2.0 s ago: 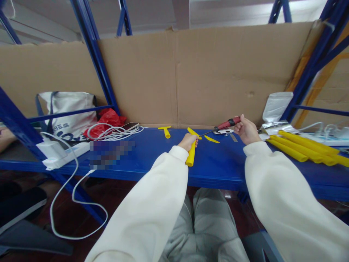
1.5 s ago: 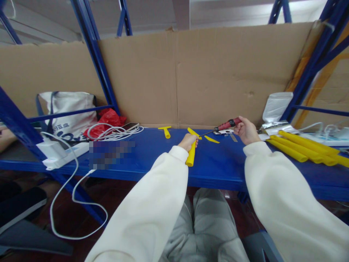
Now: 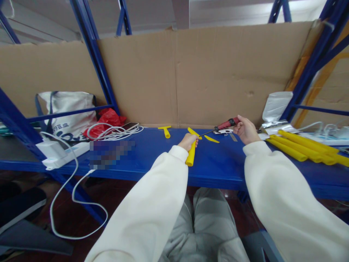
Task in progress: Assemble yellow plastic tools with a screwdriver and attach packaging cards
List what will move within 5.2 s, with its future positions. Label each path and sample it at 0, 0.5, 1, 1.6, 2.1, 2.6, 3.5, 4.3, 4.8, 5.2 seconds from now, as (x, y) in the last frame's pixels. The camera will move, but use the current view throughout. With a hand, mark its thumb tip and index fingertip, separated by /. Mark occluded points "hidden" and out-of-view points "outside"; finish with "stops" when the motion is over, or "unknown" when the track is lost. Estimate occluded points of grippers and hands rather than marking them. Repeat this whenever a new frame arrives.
yellow T-shaped plastic scraper: (193, 146) (193, 146) (193, 147) (193, 147) (193, 147) (193, 146) (194, 146) (196, 143) (202, 132) (202, 135)
red and black screwdriver: (225, 124) (224, 124) (224, 124) (225, 125) (225, 126) (228, 128) (225, 137) (227, 143) (255, 144) (255, 144)
left hand: (198, 138)/(200, 137) (198, 139)/(199, 137) (199, 138)/(199, 137) (198, 139)/(200, 137) (198, 139)/(199, 137) (198, 138)/(198, 137) (199, 140)/(198, 132) (200, 142)/(202, 134) (200, 141)/(208, 135) (199, 143)/(208, 140)
right hand: (236, 113)/(240, 120) (235, 113)/(234, 117) (235, 113)/(240, 121) (236, 112)/(242, 123) (236, 112)/(241, 123) (238, 114)/(244, 123) (233, 128)/(233, 135) (221, 140)/(223, 142) unknown

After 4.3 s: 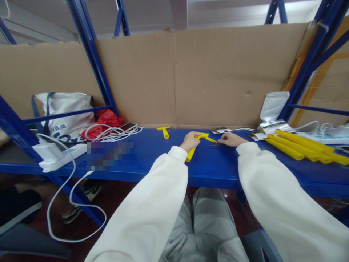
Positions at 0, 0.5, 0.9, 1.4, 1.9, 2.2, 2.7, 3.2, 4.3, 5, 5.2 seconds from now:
yellow T-shaped plastic scraper: (195, 143) (201, 133) (201, 135) (203, 137) (203, 136) (204, 136) (204, 136) (203, 134) (196, 133) (198, 144) (198, 144)
red and black screwdriver: (226, 143) (253, 143) stops
left hand: (199, 142)/(201, 134) (198, 141)/(207, 136) (197, 143)/(206, 140) (199, 142)/(207, 139) (199, 141)/(207, 137) (199, 141)/(205, 136) (200, 141)/(205, 137) (199, 139)/(205, 133) (195, 139)/(202, 123) (206, 142)/(204, 127) (205, 143)/(204, 128)

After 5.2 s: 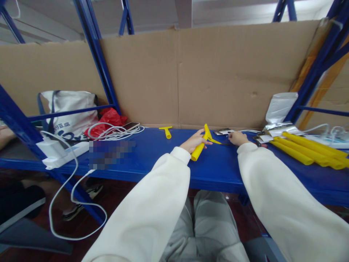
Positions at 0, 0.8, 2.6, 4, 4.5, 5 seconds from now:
red and black screwdriver: (261, 146) (261, 146) (245, 146) (226, 131) (226, 127) (226, 127)
left hand: (208, 144)/(208, 128) (211, 147)/(209, 131) (204, 142)/(200, 130) (201, 142)/(197, 131) stops
right hand: (230, 138)/(227, 138) (214, 133)/(217, 132) (251, 144)/(253, 145) (230, 126)/(235, 131) (233, 121)/(236, 128) (232, 121)/(235, 128)

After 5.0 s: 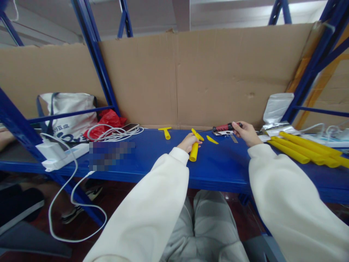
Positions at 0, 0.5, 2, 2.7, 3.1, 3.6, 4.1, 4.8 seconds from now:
right hand: (230, 121)/(233, 128) (235, 117)/(233, 120) (239, 116)/(238, 120) (238, 117)/(237, 122) (237, 118)/(240, 119) (239, 116)/(238, 122) (237, 118)/(241, 122) (238, 117)/(241, 121)

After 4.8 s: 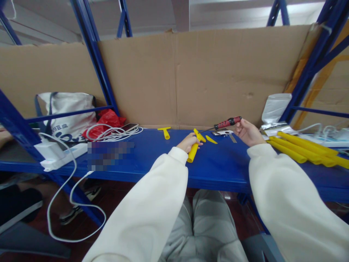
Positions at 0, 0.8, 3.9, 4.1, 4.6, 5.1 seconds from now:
red and black screwdriver: (224, 124) (224, 124) (230, 143) (231, 144) (241, 144) (241, 144)
right hand: (237, 117)/(240, 121) (236, 117)/(239, 121) (243, 138)/(243, 144) (243, 140)/(245, 143) (222, 135)/(223, 132) (218, 135)/(222, 133)

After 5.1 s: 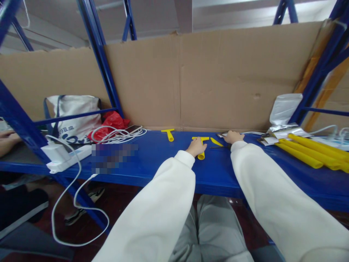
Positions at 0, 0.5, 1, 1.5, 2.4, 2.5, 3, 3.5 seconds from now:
black and white packaging card: (224, 135) (226, 128) (204, 130) (204, 130) (204, 129) (204, 129) (205, 127) (207, 123)
left hand: (206, 144)/(203, 139) (204, 141)/(203, 136) (203, 133)/(204, 133) (194, 131)/(197, 133) (194, 132)/(200, 135) (194, 132)/(200, 135) (205, 143)/(199, 143) (203, 144)/(200, 142)
right hand: (223, 137)/(227, 135) (224, 130)/(228, 128) (206, 137)/(206, 130) (215, 132)/(213, 133) (211, 131)/(211, 132) (211, 131)/(211, 132) (213, 131)/(213, 133) (215, 128)/(214, 131)

